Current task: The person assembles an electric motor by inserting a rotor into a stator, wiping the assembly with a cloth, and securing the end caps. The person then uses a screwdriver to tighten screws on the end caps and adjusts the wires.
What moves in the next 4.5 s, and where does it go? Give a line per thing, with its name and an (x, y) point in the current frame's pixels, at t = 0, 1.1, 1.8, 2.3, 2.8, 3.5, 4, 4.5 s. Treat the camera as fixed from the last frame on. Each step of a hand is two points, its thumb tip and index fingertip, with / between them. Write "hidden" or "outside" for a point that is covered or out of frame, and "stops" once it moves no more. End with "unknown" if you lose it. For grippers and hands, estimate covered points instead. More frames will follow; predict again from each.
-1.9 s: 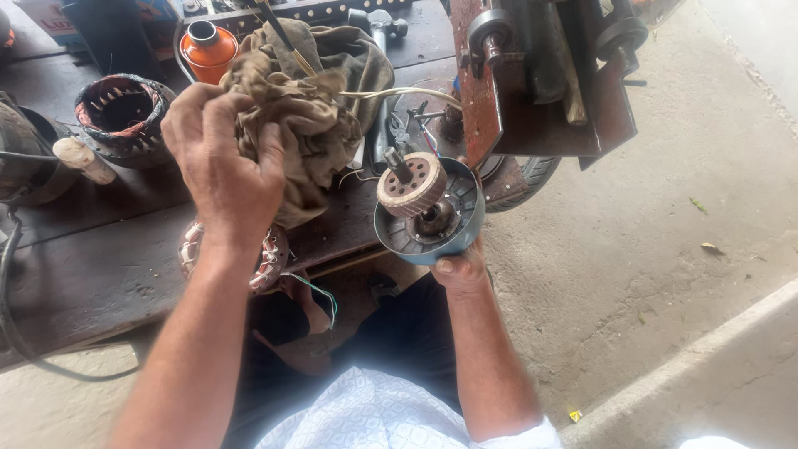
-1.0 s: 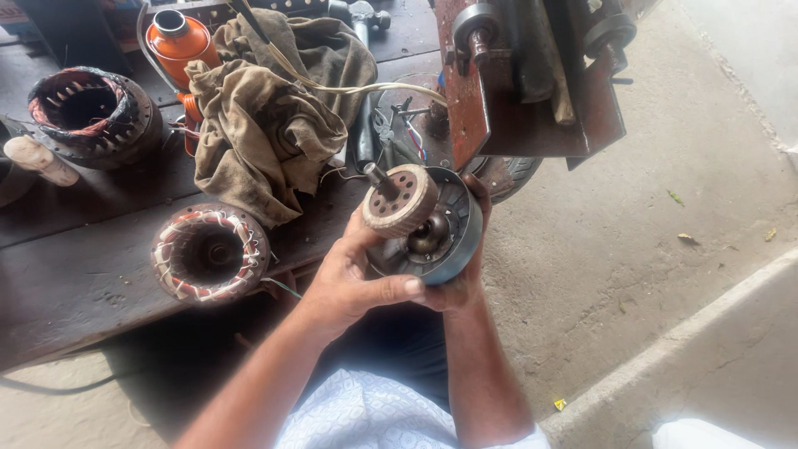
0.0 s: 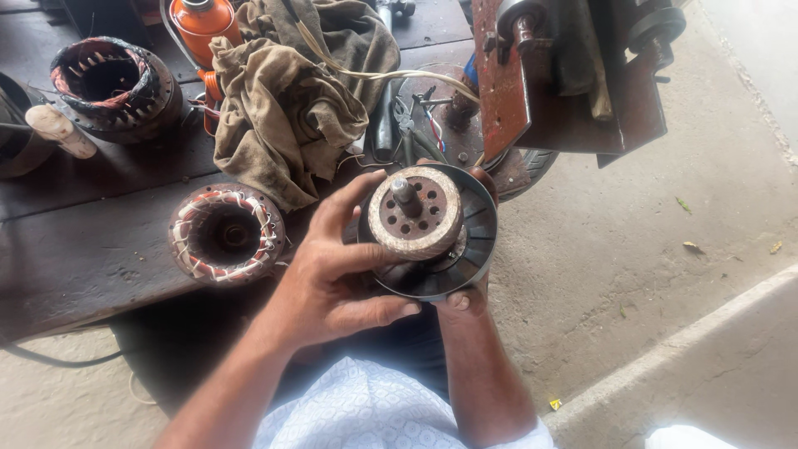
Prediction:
blue motor end cap with rotor and shaft: (425, 228) (402, 278) (404, 261) (408, 264) (406, 245) (384, 227) (378, 238) (369, 229)
left hand: (413, 320)/(415, 253) (375, 331)/(363, 216) (381, 342)/(386, 261) (393, 340)/(404, 268) (398, 312)/(374, 210) (392, 290)/(371, 200) (381, 279)/(363, 203) (370, 266)/(355, 215)
right hand: (457, 312)/(474, 175) (423, 391)/(471, 222) (462, 302)/(436, 188) (463, 274)/(427, 188) (460, 280)/(455, 157) (405, 307)/(402, 194) (402, 310)/(399, 201) (407, 297)/(381, 186)

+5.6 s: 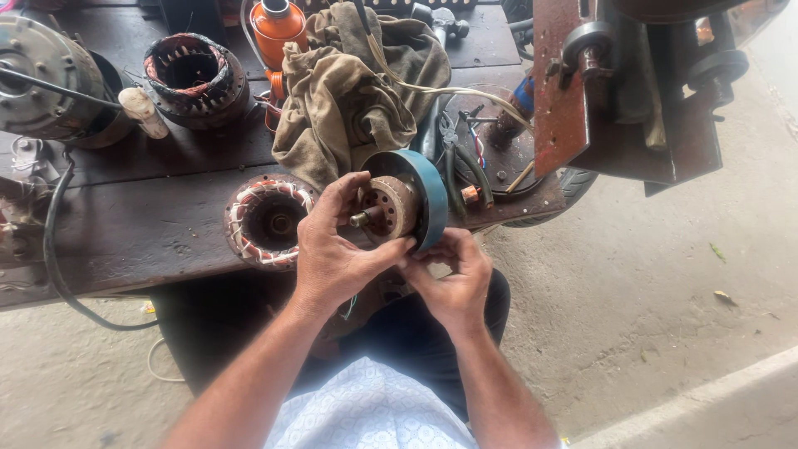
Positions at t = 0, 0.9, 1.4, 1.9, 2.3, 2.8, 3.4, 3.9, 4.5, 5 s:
blue motor end cap with rotor and shaft: (399, 203) (373, 192) (356, 209) (124, 208) (107, 220) (128, 234) (160, 183) (239, 138) (268, 130) (274, 109)
orange metal bottle: (278, 30) (278, 30) (278, 30) (264, 41) (292, 45) (317, 55) (273, 43) (283, 36) stops
left hand: (405, 239)/(367, 171) (378, 223)/(348, 147) (346, 240)/(317, 159) (99, 262)/(48, 179) (81, 273)/(39, 197) (96, 290)/(65, 207) (121, 211)/(107, 161) (205, 136)/(194, 105) (260, 142)/(230, 127) (260, 140)/(231, 128)
right hand: (404, 256)/(428, 235) (383, 242)/(414, 166) (387, 120)/(388, 80) (273, 83)/(289, 27) (286, 83)/(326, 54) (312, 94)/(334, 51) (301, 64)/(272, 13) (269, 124)/(242, 99) (312, 192)/(294, 130) (307, 179)/(298, 119)

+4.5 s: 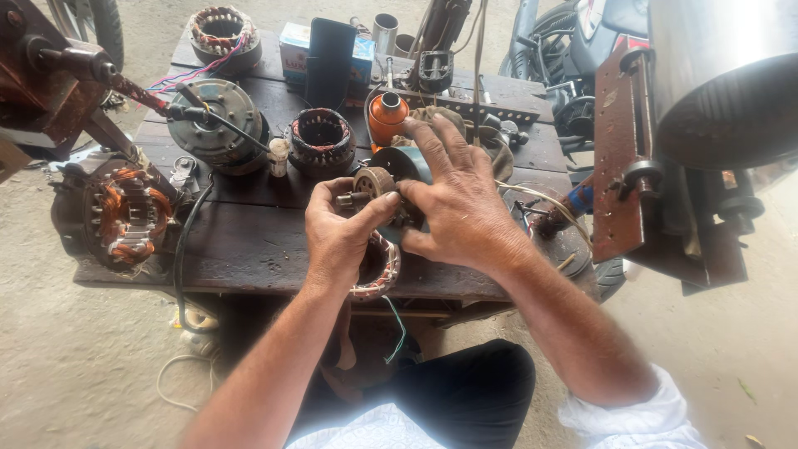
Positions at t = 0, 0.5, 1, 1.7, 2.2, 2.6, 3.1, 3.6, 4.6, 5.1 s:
blue motor end cap with rotor and shaft: (390, 187) (403, 175) (422, 191) (466, 207) (475, 218) (477, 219) (427, 166) (427, 201) (468, 249) (489, 248)
left hand: (389, 196)/(359, 179) (393, 195)/(363, 180) (402, 204)/(378, 196) (457, 227)/(424, 198) (451, 265)/(458, 204) (432, 266)/(463, 264) (425, 218)/(391, 171) (417, 251)/(386, 182) (461, 262)/(447, 228) (465, 259)/(449, 203)
right hand: (410, 239)/(407, 191) (410, 228)/(416, 185) (423, 239)/(426, 206) (451, 259)/(467, 217) (463, 268)/(473, 233) (471, 265)/(474, 228) (453, 235)/(474, 202) (449, 226)/(453, 201) (491, 297)/(476, 220) (509, 280)/(483, 236)

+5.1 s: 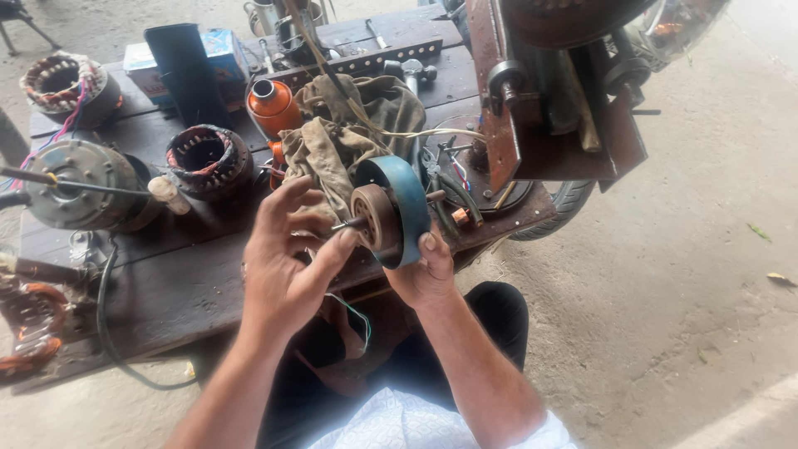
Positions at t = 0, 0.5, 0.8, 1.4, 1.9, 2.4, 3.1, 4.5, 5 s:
blue motor end cap with rotor and shaft: (389, 212) (384, 216) (377, 220) (306, 237) (196, 231) (108, 256) (66, 292) (159, 210) (173, 224)
left hand: (355, 238)/(320, 184) (354, 257)/(306, 192) (342, 262)/(323, 205) (328, 274)/(271, 224) (185, 264)/(213, 217) (87, 292)/(136, 247) (54, 341)/(96, 278) (147, 240)/(201, 195) (180, 256)/(204, 206)
right hand: (425, 237)/(391, 199) (424, 244)/(389, 197) (411, 244)/(376, 200) (334, 270)/(326, 166) (332, 202)/(326, 163) (267, 149)/(265, 96) (282, 140)/(317, 119) (245, 249)/(228, 229) (243, 250)/(238, 232)

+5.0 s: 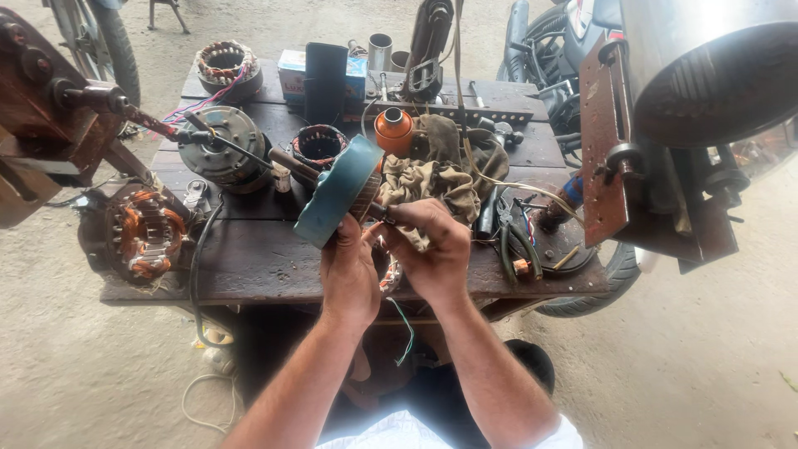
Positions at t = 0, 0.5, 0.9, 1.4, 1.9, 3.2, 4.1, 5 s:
blue motor end cap with rotor and shaft: (340, 191) (345, 196) (339, 196) (361, 203) (386, 225) (354, 256) stops
stator housing with white-laced windings and green wire: (384, 261) (384, 261) (384, 261) (384, 261) (363, 274) (359, 289) (358, 290) (348, 291)
left hand: (340, 216)/(355, 185) (350, 223)/(359, 206) (346, 229)/(346, 209) (370, 242)/(374, 222) (395, 274)/(391, 236) (376, 315)/(332, 237) stops
right hand: (381, 229)/(391, 213) (391, 231)/(392, 216) (400, 221)/(398, 204) (443, 198)/(452, 182) (398, 201)/(397, 187) (357, 258)/(365, 246) (356, 260)/(364, 250) (352, 265)/(361, 249)

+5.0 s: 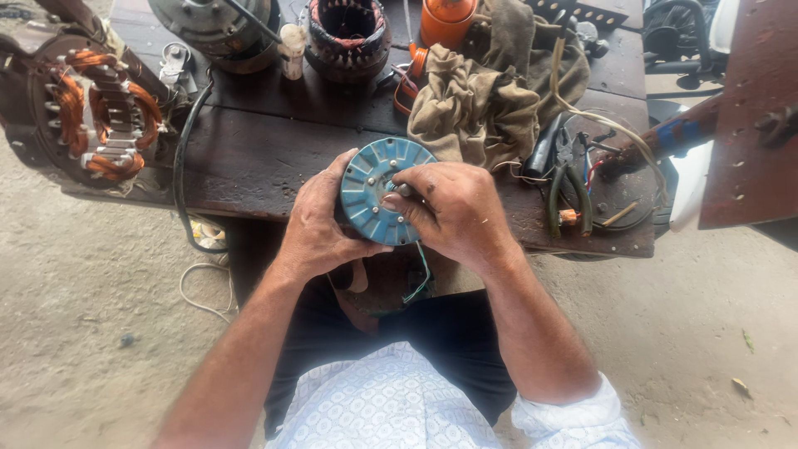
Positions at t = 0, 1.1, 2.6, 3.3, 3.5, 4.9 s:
blue motor end cap with rotor and shaft: (389, 190) (390, 187) (435, 185) stops
stator housing with white-laced windings and green wire: (357, 215) (365, 217) (385, 188) (392, 190) (389, 189) (390, 182)
left hand: (392, 253)/(355, 154) (391, 253)/(344, 141) (410, 245)/(367, 149) (415, 244)/(379, 157) (413, 244)/(379, 157) (423, 238)/(367, 150)
right hand: (382, 202)/(396, 182) (423, 153)/(454, 164) (472, 176)/(472, 164) (437, 246)/(446, 150) (440, 251)/(445, 153) (435, 233)/(457, 155)

